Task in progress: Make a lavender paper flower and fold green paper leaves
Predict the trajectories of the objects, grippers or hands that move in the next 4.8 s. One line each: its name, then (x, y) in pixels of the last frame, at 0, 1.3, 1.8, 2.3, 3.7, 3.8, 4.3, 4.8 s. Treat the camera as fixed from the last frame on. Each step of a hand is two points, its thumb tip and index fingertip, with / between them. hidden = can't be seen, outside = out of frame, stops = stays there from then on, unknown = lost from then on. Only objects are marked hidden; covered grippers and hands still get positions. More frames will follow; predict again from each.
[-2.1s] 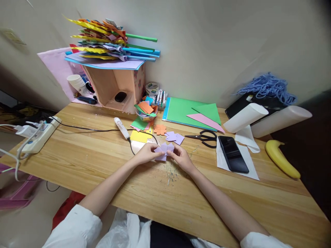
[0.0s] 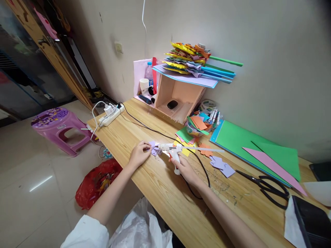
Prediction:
lavender paper flower: (154, 148) (153, 148) (155, 148) (155, 148) (154, 148) (155, 147) (208, 162) (207, 168)
white hot glue gun: (173, 150) (171, 148) (178, 148) (183, 146) (166, 130) stops
left hand: (152, 149)/(153, 150) (151, 149)/(153, 150) (152, 150)/(154, 149) (153, 155)/(157, 152) (155, 149)/(152, 148) (158, 150)/(156, 149) (201, 165)/(213, 152) (210, 169)/(207, 166)
right hand: (172, 158)/(171, 163) (170, 156)/(171, 161) (179, 152)/(173, 158) (184, 153)/(175, 155) (179, 150)/(180, 143) (184, 157)/(182, 152) (217, 166)/(216, 171) (222, 167)/(219, 171)

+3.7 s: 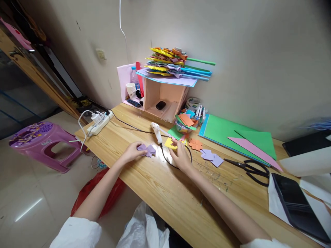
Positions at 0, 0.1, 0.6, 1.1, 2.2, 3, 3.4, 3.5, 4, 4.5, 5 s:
lavender paper flower: (147, 150) (148, 150) (198, 156) (198, 162) (193, 154) (194, 151) (199, 155) (199, 155) (200, 154) (194, 160) (172, 161)
lavender paper petal: (207, 155) (207, 155) (207, 155) (207, 155) (204, 163) (209, 152) (206, 154) (205, 154) (206, 154) (202, 160) hidden
left hand: (148, 152)/(145, 151) (151, 152)/(149, 151) (192, 160)/(201, 146) (201, 162)/(199, 160) (195, 153)/(191, 152) (194, 147)/(191, 149) (198, 152)/(192, 154) (198, 152)/(192, 154) (199, 152)/(193, 155) (197, 157)/(195, 155) (175, 159)/(172, 160)
right hand: (171, 149)/(171, 142) (176, 155)/(174, 151) (206, 159)/(207, 164) (211, 159)/(209, 163) (207, 167)/(209, 160) (214, 155)/(218, 157) (209, 156)/(214, 158) (209, 156)/(214, 158) (211, 156)/(215, 158) (204, 159)/(209, 160) (179, 158)/(184, 157)

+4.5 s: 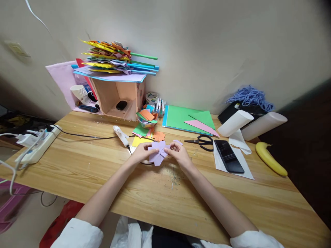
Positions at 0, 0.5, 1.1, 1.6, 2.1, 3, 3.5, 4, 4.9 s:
lavender paper flower: (158, 153) (138, 162) (103, 161) stops
white hot glue gun: (121, 136) (121, 136) (121, 136) (123, 135) (128, 146) (126, 152) stops
left hand: (159, 150)/(160, 148) (140, 160)/(140, 161) (106, 171)/(109, 163) (107, 165)/(105, 167) (108, 164)/(108, 164) (104, 165)/(107, 166) stops
right hand: (165, 149)/(170, 149) (143, 157)/(148, 154) (127, 151)/(128, 146) (123, 143)/(123, 145) (127, 156)/(126, 153) (129, 159)/(132, 163) (127, 159)/(131, 163) (128, 159)/(132, 163) (128, 158)/(128, 163)

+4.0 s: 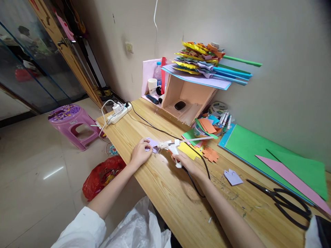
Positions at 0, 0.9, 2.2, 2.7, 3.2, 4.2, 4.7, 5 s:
white hot glue gun: (173, 147) (173, 147) (173, 147) (174, 146) (179, 144) (180, 143) (174, 124) (170, 126)
left hand: (152, 148)/(153, 150) (152, 148)/(152, 150) (152, 148)/(153, 150) (152, 148)/(153, 150) (152, 149)/(154, 148) (151, 156)/(156, 151) (151, 153)/(155, 151) (152, 149)/(146, 135)
right hand: (174, 155)/(176, 161) (173, 155)/(171, 158) (174, 154)/(174, 159) (174, 154)/(174, 159) (179, 150)/(176, 157) (181, 150)/(178, 157) (171, 129)/(172, 130) (167, 132)/(169, 130)

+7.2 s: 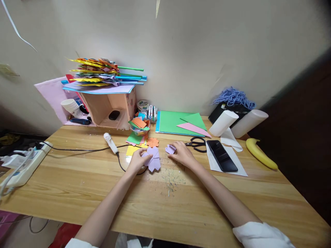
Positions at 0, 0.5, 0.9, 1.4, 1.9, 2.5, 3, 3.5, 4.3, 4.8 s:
lavender paper petal: (170, 149) (165, 148) (160, 152) (160, 152) (160, 153) (159, 153) (158, 152) hidden hidden hidden
left hand: (153, 155)/(150, 150) (151, 152)/(147, 149) (151, 151)/(147, 148) (154, 153)/(149, 150) (154, 153)/(149, 150) (155, 154)/(151, 150) (153, 153)/(151, 150) (155, 155)/(156, 151) (155, 154)/(148, 142) (157, 156)/(151, 145)
right hand: (169, 154)/(169, 146) (166, 147)/(167, 144) (161, 150)/(166, 152) (160, 150)/(166, 154) (160, 150)/(166, 154) (160, 152)/(165, 154) (159, 158)/(161, 148) (157, 163)/(160, 148) (159, 156)/(159, 151) (159, 159)/(157, 152)

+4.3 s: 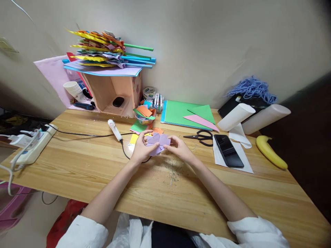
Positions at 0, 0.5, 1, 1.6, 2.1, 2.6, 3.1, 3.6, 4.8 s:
lavender paper flower: (158, 143) (160, 143) (160, 145) (160, 145) (156, 151) (98, 157) (100, 164) (104, 165) (104, 162)
white hot glue gun: (115, 130) (115, 130) (115, 130) (115, 130) (115, 130) (115, 130) (114, 130) (133, 136) (127, 149)
left hand: (160, 144)/(153, 132) (162, 146)/(156, 135) (160, 143)/(156, 137) (161, 144)/(155, 136) (159, 154)/(153, 139) (95, 165)/(100, 158) (94, 166)/(97, 159) (100, 162)/(102, 155) (108, 165)/(109, 167)
right hand: (164, 146)/(164, 141) (164, 149)/(162, 142) (163, 149)/(161, 143) (165, 144)/(163, 144) (159, 150)/(158, 151) (124, 145)/(127, 137) (113, 137)/(114, 136) (130, 146)/(130, 142) (128, 158)/(125, 154)

